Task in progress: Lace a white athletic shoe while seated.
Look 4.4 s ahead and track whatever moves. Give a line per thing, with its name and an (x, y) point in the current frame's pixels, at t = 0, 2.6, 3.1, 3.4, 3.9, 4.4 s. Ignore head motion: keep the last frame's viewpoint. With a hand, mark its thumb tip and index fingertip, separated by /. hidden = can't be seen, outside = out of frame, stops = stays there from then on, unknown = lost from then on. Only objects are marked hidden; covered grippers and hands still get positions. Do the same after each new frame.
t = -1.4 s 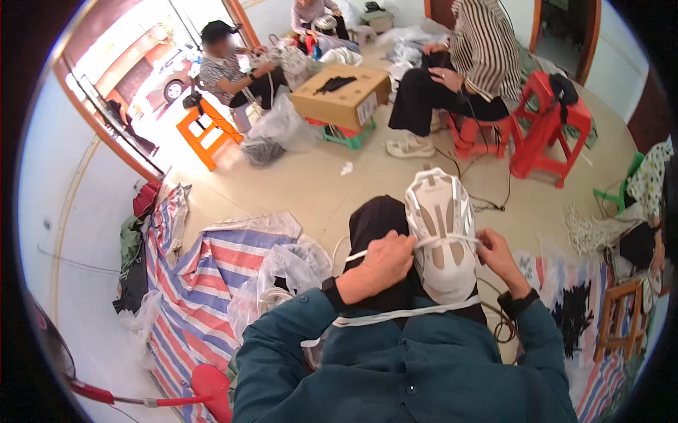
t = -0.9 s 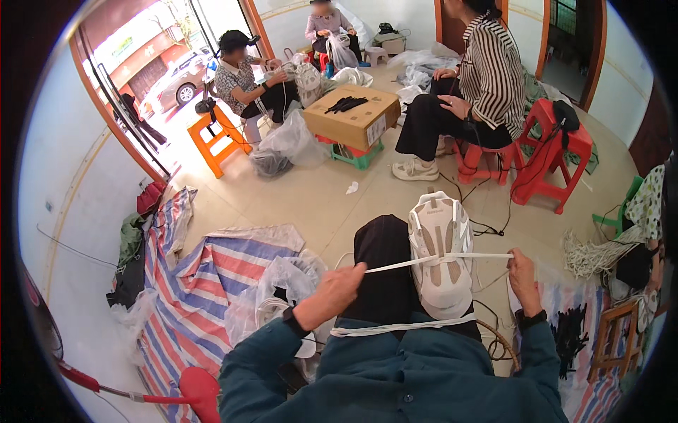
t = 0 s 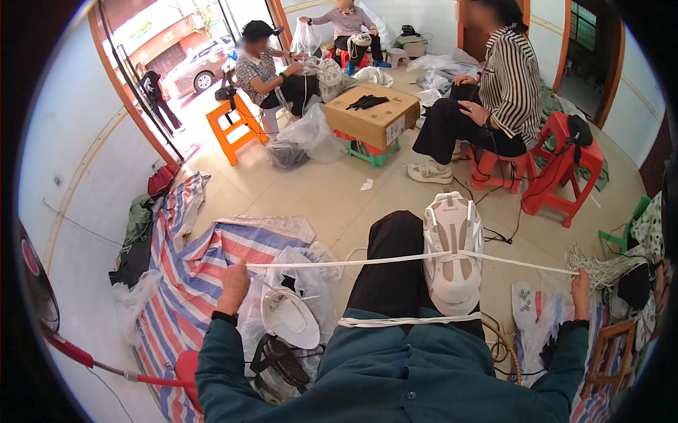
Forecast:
white shoelace: (453, 254) (433, 263) (440, 257) (444, 258) (454, 256) (453, 257)
left hand: (242, 268)/(242, 267) (152, 327)/(152, 329) (244, 283)/(241, 273) (356, 258)/(360, 246) (420, 251)/(425, 249) (428, 258)/(429, 260)
right hand: (579, 275)/(577, 270) (608, 232)/(609, 229) (495, 244)/(496, 246) (485, 256)/(478, 253) (491, 259)/(494, 260) (470, 252)/(473, 254)

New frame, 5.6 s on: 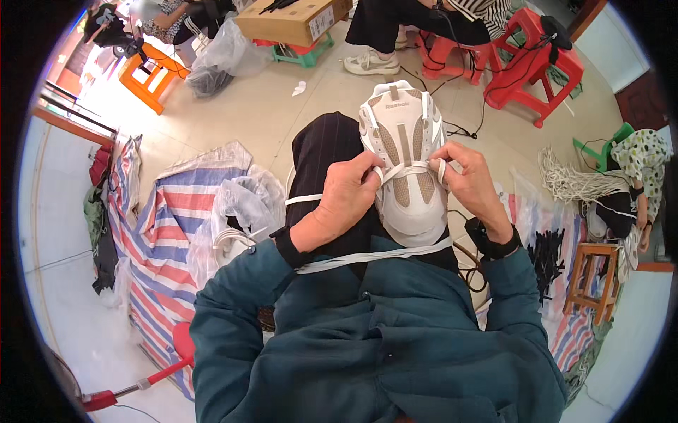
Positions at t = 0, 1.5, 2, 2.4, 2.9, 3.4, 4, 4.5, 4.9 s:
white shoelace: (406, 168) (412, 168) (409, 169) (416, 167) (408, 170) (401, 179) stops
left hand: (374, 171)/(379, 166) (392, 170)/(396, 161) (384, 169)/(389, 159) (396, 176)/(403, 160) (382, 173)/(391, 157) (395, 169)/(396, 154) (380, 178)/(385, 166) (386, 176)/(386, 168) (391, 173)/(388, 166)
right hand: (435, 163)/(436, 162) (433, 164)/(435, 160) (432, 165)/(431, 161) (433, 161)/(432, 154) (441, 141)/(433, 136) (425, 156)/(423, 151) (441, 174)/(426, 165) (438, 175)/(430, 165) (431, 169)/(431, 162)

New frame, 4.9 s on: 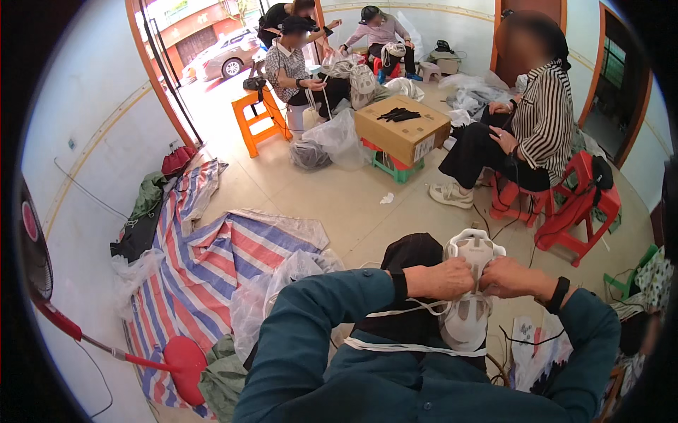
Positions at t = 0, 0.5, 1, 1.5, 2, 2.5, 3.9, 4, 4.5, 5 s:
white shoelace: (458, 299) (461, 299) (463, 298) (464, 294) (461, 295) (459, 293) (459, 284) (458, 285) (460, 287) (462, 291)
left hand: (456, 293)/(455, 287) (461, 289)/(459, 288) (459, 289)/(458, 287) (456, 287)/(453, 283) (453, 285)/(452, 284) (450, 287)/(447, 284) (464, 274)/(466, 270) (465, 275)/(463, 271) (461, 280)/(456, 276) (470, 270)/(460, 267)
right hand: (486, 295)/(487, 289) (485, 286)/(489, 284) (484, 284)/(485, 283) (484, 288)/(484, 285) (480, 258)/(483, 262) (473, 263)/(475, 267) (475, 255)/(478, 259) stops

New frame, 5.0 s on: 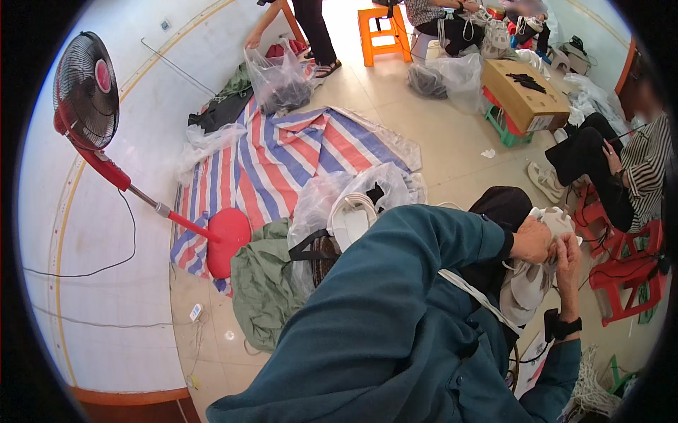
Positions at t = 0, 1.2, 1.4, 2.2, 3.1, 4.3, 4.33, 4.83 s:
left hand: (544, 252)/(537, 246) (562, 224)/(565, 224) (559, 232)/(563, 232) (558, 233)/(561, 233) (559, 240)/(561, 239) (563, 249)/(563, 252) (563, 249)/(563, 252) (558, 253)/(556, 259)
right hand: (561, 239)/(557, 245) (556, 250)/(554, 246) (556, 253)/(554, 249) (561, 248)/(559, 247) (568, 246)/(568, 247) (570, 243)/(570, 246) (570, 243)/(570, 245) (565, 247)/(565, 247)

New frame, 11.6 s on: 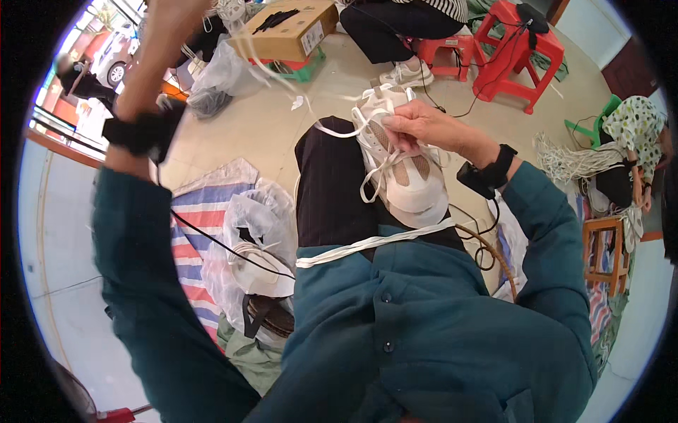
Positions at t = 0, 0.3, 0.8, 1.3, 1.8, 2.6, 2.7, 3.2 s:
white shoelace: (379, 143) (386, 157) (388, 128) (394, 132) (405, 142) (388, 134) (392, 139) (386, 143)
left hand: outside (433, 212)/(443, 189) (433, 215)/(442, 191) (403, 199)/(413, 187) (389, 156)/(396, 145) (424, 172)/(429, 161) (430, 190)/(440, 171) (432, 205)/(440, 193)
right hand: (383, 121)/(400, 146) (369, 117)/(387, 140) (365, 22)/(371, 49) (370, 46)/(379, 75) (369, 60)/(382, 91) (366, 72)/(382, 101) (369, 74)/(386, 105) (341, 52)/(364, 87)

